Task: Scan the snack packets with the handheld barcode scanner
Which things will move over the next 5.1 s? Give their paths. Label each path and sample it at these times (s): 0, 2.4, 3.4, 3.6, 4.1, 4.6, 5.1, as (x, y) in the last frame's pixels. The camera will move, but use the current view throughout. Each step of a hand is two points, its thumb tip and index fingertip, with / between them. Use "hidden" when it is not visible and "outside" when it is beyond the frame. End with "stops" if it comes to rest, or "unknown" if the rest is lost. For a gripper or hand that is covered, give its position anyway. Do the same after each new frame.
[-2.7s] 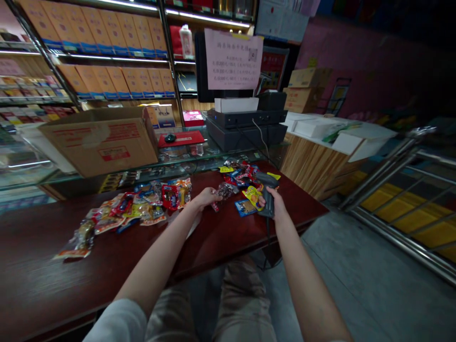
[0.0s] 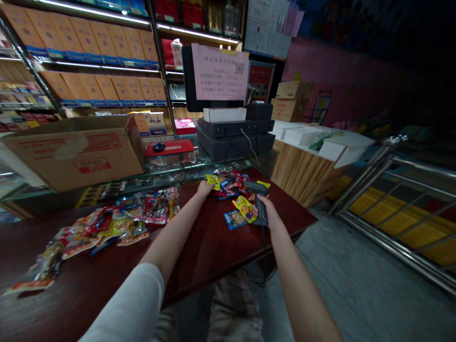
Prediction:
handheld barcode scanner: (260, 201) (266, 197) (263, 197) (248, 200) (221, 206) (219, 206) (255, 195)
small yellow snack packet: (212, 181) (124, 200) stops
clear packet of dark snack: hidden (230, 175) (194, 196) (184, 202) (177, 206) (178, 202) (149, 199)
left hand: (217, 184)/(213, 183) (229, 182)/(227, 171) unknown
right hand: (257, 196)/(251, 200) (264, 192)/(257, 195) (261, 192)/(254, 197) (245, 196)/(240, 200) (219, 202)/(215, 202) (215, 203)/(213, 204) (251, 193)/(245, 191)

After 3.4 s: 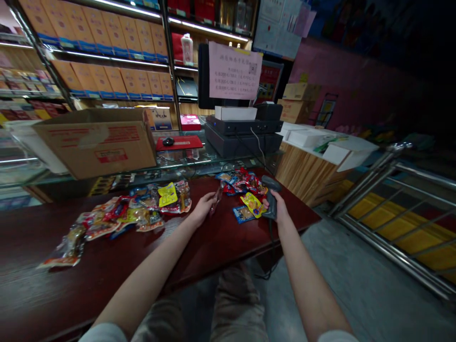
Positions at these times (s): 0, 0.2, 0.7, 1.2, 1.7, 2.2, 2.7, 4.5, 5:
handheld barcode scanner: (271, 194) (258, 195) (233, 200) (231, 200) (266, 191) (268, 190) (271, 180) (238, 182) (245, 182)
clear packet of dark snack: (213, 188) (205, 193) (198, 196) (198, 193) (171, 189) (165, 195) (142, 210) stops
right hand: (270, 189)/(263, 194) (256, 192)/(250, 195) (231, 196)/(226, 196) (228, 197)/(225, 198) (261, 189)/(255, 187) (263, 188)/(262, 187) (267, 178)/(268, 180) (235, 178)/(235, 179) (239, 179)/(239, 183)

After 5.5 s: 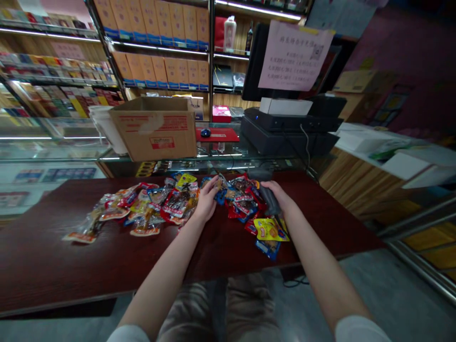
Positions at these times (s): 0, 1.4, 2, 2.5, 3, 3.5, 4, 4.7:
handheld barcode scanner: (267, 192) (257, 188) (258, 190) (265, 188) (267, 188) stops
blue snack packet: (216, 184) (220, 176) (227, 179) (189, 181) stops
blue snack packet: hidden (230, 192) (230, 192) (230, 192) (230, 192) (232, 191) (224, 189) (213, 180)
left hand: (220, 187)/(218, 176) (217, 190)/(225, 187) (223, 195)/(229, 194) (200, 187)/(201, 186) (220, 197)/(216, 194) (225, 198)/(230, 188) (217, 193)/(219, 187) (209, 180)/(207, 179)
right hand: (262, 182)/(256, 182) (253, 182)/(250, 187) (252, 188)/(251, 191) (261, 182)/(258, 185) stops

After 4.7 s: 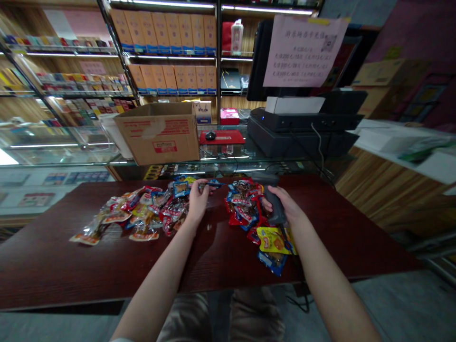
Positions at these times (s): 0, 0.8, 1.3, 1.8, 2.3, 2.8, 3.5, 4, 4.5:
handheld barcode scanner: (272, 195) (266, 197) (265, 197) (266, 196) (264, 198) (256, 200) (275, 197) (279, 193) (286, 190)
blue snack packet: (210, 185) (219, 181) (223, 185) (209, 186) (210, 189) (215, 192) (210, 197) (200, 193) (209, 198)
left hand: (209, 185)/(207, 183) (210, 185)/(211, 185) (217, 189)/(214, 179) (205, 180)/(220, 184) (210, 181)/(219, 179) (215, 186)/(220, 182) (219, 201)/(205, 191) (210, 193)/(201, 181) (244, 194)/(237, 188)
right hand: (267, 187)/(263, 189) (261, 194)/(257, 199) (260, 195)/(257, 199) (260, 194)/(257, 198) (259, 196)/(256, 200) (253, 203)/(250, 203) (269, 188)/(266, 189) (275, 185)/(271, 188) (282, 182)/(275, 186)

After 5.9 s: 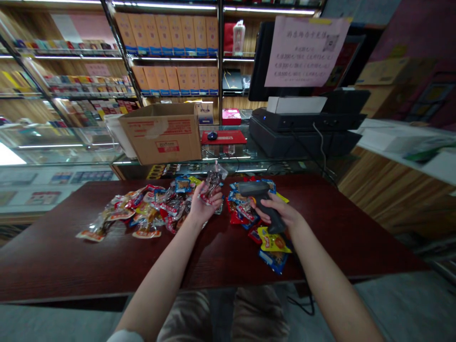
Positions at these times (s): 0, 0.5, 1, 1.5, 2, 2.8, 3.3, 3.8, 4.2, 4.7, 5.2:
handheld barcode scanner: (261, 199) (262, 199) (268, 195) (265, 194) (275, 194) (286, 192) (296, 186) (293, 188) (276, 197) (260, 197) (290, 190)
clear packet of dark snack: (212, 182) (215, 181) (228, 188) (231, 188) (210, 187) hidden hidden hidden hidden hidden hidden
red snack packet: hidden hidden hidden hidden hidden (254, 183) (254, 183) (236, 181) (219, 179) (211, 186) (202, 194)
left hand: (204, 179)/(216, 189) (219, 188)/(221, 181) (233, 203)/(230, 188) (235, 206)/(233, 189) (209, 198)/(211, 181) (206, 198)/(203, 192) (242, 183)/(232, 181) unknown
right hand: (260, 202)/(255, 205) (259, 204)/(254, 206) (263, 194)/(259, 192) (260, 197)/(257, 198) (270, 188)/(267, 188) (281, 183)/(277, 184) (293, 178)/(288, 180) (291, 178)/(285, 180) (269, 190)/(265, 192) (254, 198)/(253, 200) (283, 183)/(280, 185)

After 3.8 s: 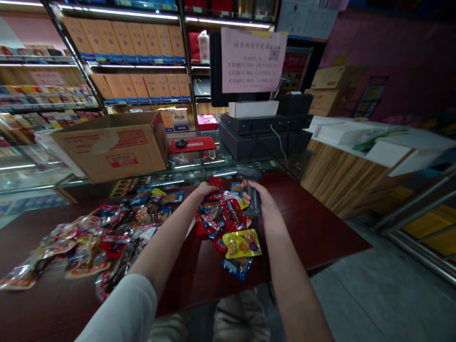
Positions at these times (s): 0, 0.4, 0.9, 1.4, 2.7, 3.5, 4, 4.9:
handheld barcode scanner: (252, 190) (234, 202) (218, 205) (249, 193) (248, 191) (228, 202) (235, 201) (248, 193)
red snack packet: (199, 190) (177, 191) (166, 200) (160, 209) (154, 210) stops
blue snack packet: hidden hidden hidden (207, 192) (198, 184) (195, 196) (175, 199) (171, 202)
right hand: (248, 181)/(245, 183) (226, 196)/(225, 198) (211, 207)/(213, 209) (241, 186)/(241, 188) (241, 187)/(238, 191) (220, 202)/(221, 202) (228, 195)/(228, 197) (244, 184)/(240, 188)

